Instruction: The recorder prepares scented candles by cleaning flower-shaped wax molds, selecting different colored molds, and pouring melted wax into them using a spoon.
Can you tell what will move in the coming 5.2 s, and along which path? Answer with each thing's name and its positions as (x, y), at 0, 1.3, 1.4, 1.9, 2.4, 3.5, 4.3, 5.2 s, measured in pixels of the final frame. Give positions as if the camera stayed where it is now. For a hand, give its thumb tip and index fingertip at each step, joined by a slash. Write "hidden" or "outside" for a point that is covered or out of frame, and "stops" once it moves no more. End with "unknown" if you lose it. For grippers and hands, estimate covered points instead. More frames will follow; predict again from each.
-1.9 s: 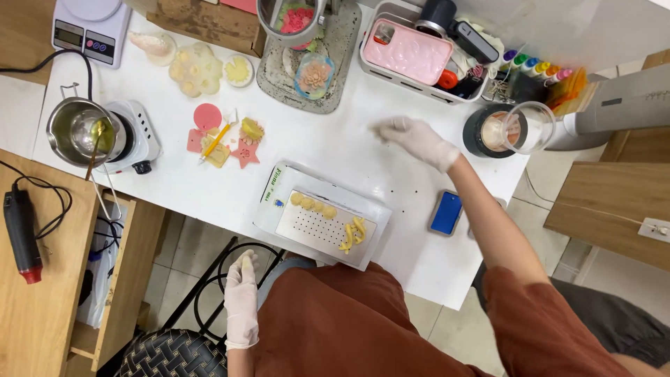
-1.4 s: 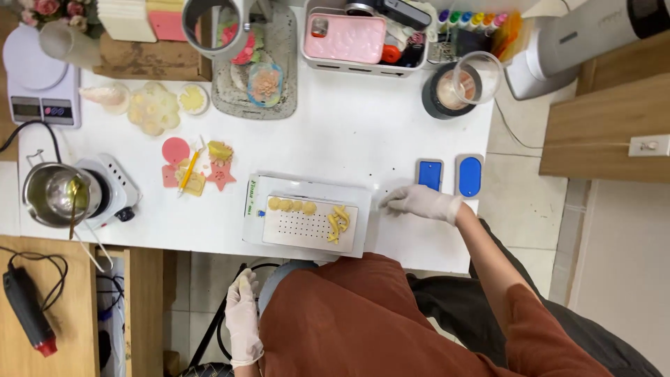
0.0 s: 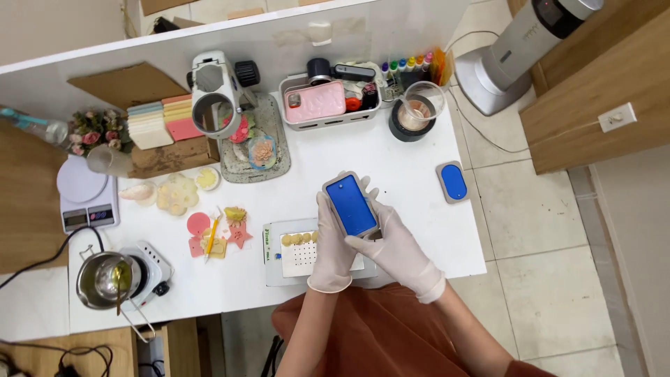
rectangular grey mold with blue wax: (351, 205) (198, 273) (147, 290) outside outside outside (234, 221) (341, 175)
grey mold with oval blue wax: (452, 181) (355, 187) (343, 185) (291, 207) (293, 199) stops
yellow craft tool with white tips: (213, 236) (213, 236) (213, 236) (213, 236) (226, 261) (138, 260) (295, 234) (371, 163)
left hand: (317, 194)/(349, 175) (145, 275)/(181, 239) (99, 296)/(130, 261) outside outside outside (76, 288)/(123, 256) (68, 316)/(126, 280)
right hand: (358, 233)/(370, 199) (356, 201)/(361, 167) (343, 199)/(348, 165) (282, 209)/(298, 195) (190, 262)/(209, 265) (47, 276)/(52, 281) (246, 235)/(245, 232) (349, 168)/(357, 160)

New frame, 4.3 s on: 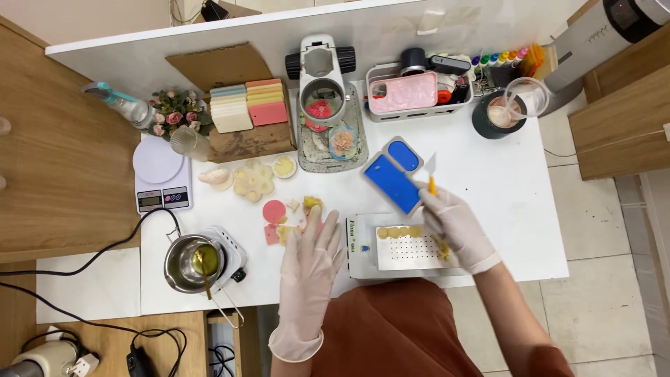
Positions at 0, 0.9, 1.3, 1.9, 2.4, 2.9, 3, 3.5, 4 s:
rectangular grey mold with blue wax: (393, 183) (435, 156) stops
yellow craft tool with white tips: (433, 199) (469, 139) (513, 185) (473, 176) (441, 203) (489, 167) (499, 158) (456, 166) (376, 190)
left hand: (293, 235)/(319, 210) (292, 261)/(315, 235) (297, 286)/(324, 261) (238, 339)/(267, 307) (295, 339)/(296, 312) (295, 362)/(294, 337) (289, 362)/(289, 337) (298, 354)/(296, 329) (305, 353)/(302, 328)
right hand: (423, 191)/(410, 191) (462, 141)/(466, 134) (503, 186)/(497, 184) (461, 170)/(443, 168) (426, 183)/(415, 166) (449, 171)/(429, 158) (456, 165)/(438, 144) (428, 167)/(418, 146) (354, 204)/(362, 201)

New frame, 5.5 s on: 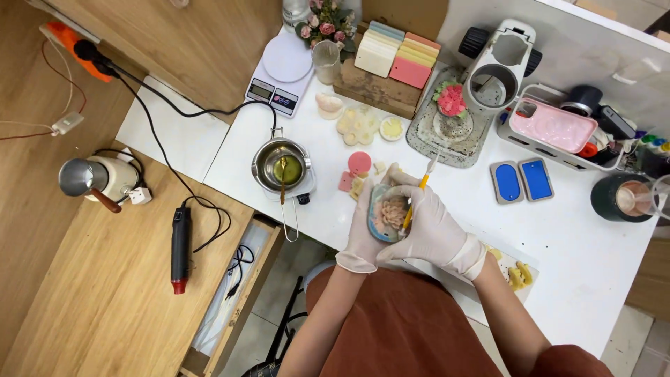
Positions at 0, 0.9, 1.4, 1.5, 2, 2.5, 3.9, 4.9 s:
yellow craft tool with white tips: (417, 199) (444, 255) (464, 275) (467, 277) (485, 276) (465, 255) (431, 233) (343, 66)
blue wax piece with peach flower: (389, 213) (379, 205) (392, 220) (393, 223) (400, 230) (404, 224) (397, 227) (297, 162)
left hand: (367, 179)/(399, 167) (371, 179)/(393, 169) (384, 192)/(411, 181) (385, 196)/(413, 187) (394, 204)/(424, 198) (406, 199)/(431, 196) (400, 195)/(412, 209) (280, 136)/(313, 136)
right hand: (382, 254)/(398, 190) (411, 236)/(415, 227) (424, 248)/(431, 237) (425, 251)/(434, 239) (444, 248)/(444, 242) (429, 233)/(433, 231) (410, 221)/(414, 199) (324, 66)/(328, 60)

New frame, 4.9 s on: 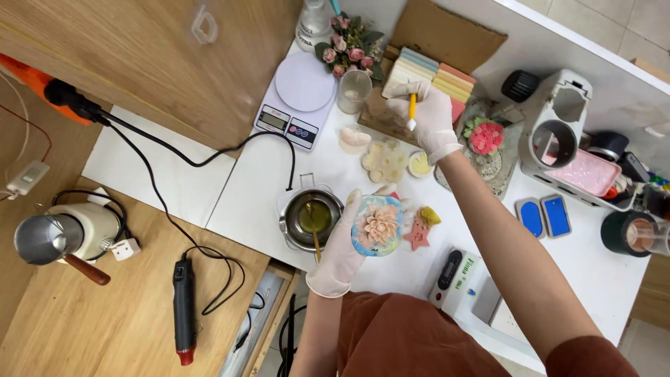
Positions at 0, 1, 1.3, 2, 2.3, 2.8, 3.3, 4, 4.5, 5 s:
yellow craft tool with white tips: (412, 107) (485, 153) (578, 252) (669, 344) (627, 309) (605, 290) (643, 328) (650, 363) (607, 353) (599, 309)
blue wax piece with peach flower: (378, 225) (386, 185) (461, 222) (547, 315) (533, 312) (506, 290) (527, 294) (538, 294) (519, 286) (514, 280)
left hand: (357, 195)/(391, 192) (370, 155)/(401, 153) (474, 211)/(482, 181) (583, 349)/(568, 281) (564, 331)/(549, 277) (532, 287)/(519, 254) (552, 283)/(545, 252) (559, 282)/(550, 246) (543, 275)/(535, 255) (540, 274)/(527, 245)
right hand: (390, 106)/(393, 98) (468, 130)/(440, 138) (519, 234)/(517, 229) (603, 321)/(607, 332) (565, 304)/(563, 308) (551, 279)/(547, 289) (581, 298)/(586, 313) (587, 302)/(605, 327) (554, 290)/(576, 311) (558, 273)/(552, 291)

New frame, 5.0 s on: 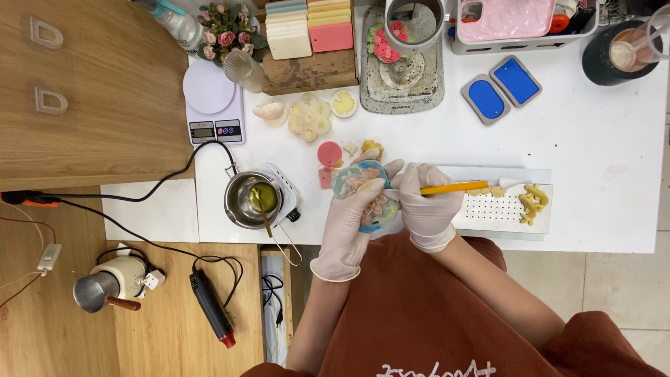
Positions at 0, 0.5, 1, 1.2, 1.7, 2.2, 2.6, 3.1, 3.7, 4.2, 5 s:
yellow craft tool with white tips: (453, 187) (439, 180) (417, 201) (401, 210) (396, 197) (393, 191) (387, 168) (368, 172) (415, 169) (427, 171) (415, 175)
blue wax piece with peach flower: (367, 196) (360, 193) (356, 197) (359, 198) (357, 197) (354, 196) (338, 197) (335, 197) (344, 186) (353, 183) (352, 183)
left hand: (379, 181)/(376, 157) (362, 171)/(365, 149) (352, 180)/(358, 168) (353, 181)/(361, 173) (351, 181)/(360, 175) (348, 182)/(355, 175) (329, 181)/(336, 169) (324, 183)/(330, 170) (331, 172)/(339, 158) (356, 175)/(353, 146) (355, 171)/(355, 148)
right hand: (407, 171)/(409, 189) (392, 176)/(389, 186) (381, 186)/(388, 178) (376, 197)/(377, 185) (371, 190)/(376, 179) (370, 186)/(372, 176) (379, 164)/(382, 156) (372, 169)/(369, 162) (384, 170)/(376, 169) (389, 171)/(394, 175) (376, 178)/(381, 179)

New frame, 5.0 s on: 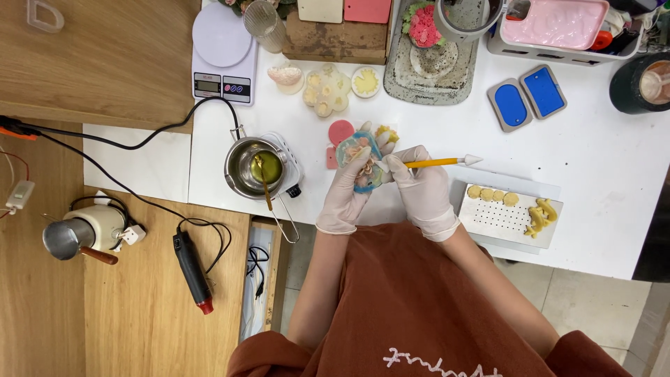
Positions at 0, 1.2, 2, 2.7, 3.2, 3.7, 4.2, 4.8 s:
yellow craft tool with white tips: (430, 163) (423, 151) (396, 157) (421, 149) (418, 153) (409, 154) (408, 153) (408, 165)
blue wax piece with peach flower: (361, 162) (355, 157) (338, 157) (348, 166) (363, 166) stops
left hand: (368, 150)/(369, 125) (364, 148)/(359, 127) (342, 147)/(340, 138) (339, 148)/(352, 142) (364, 156)/(371, 148) (370, 155)/(374, 149) (369, 158)/(375, 154) (358, 150)/(360, 145)
right hand: (390, 161)/(393, 163) (394, 148)/(392, 154) (377, 149)/(378, 140) (391, 149)/(387, 146) (388, 153)/(395, 156) (382, 159)/(393, 156) (381, 159)/(386, 158) (391, 157)/(383, 156)

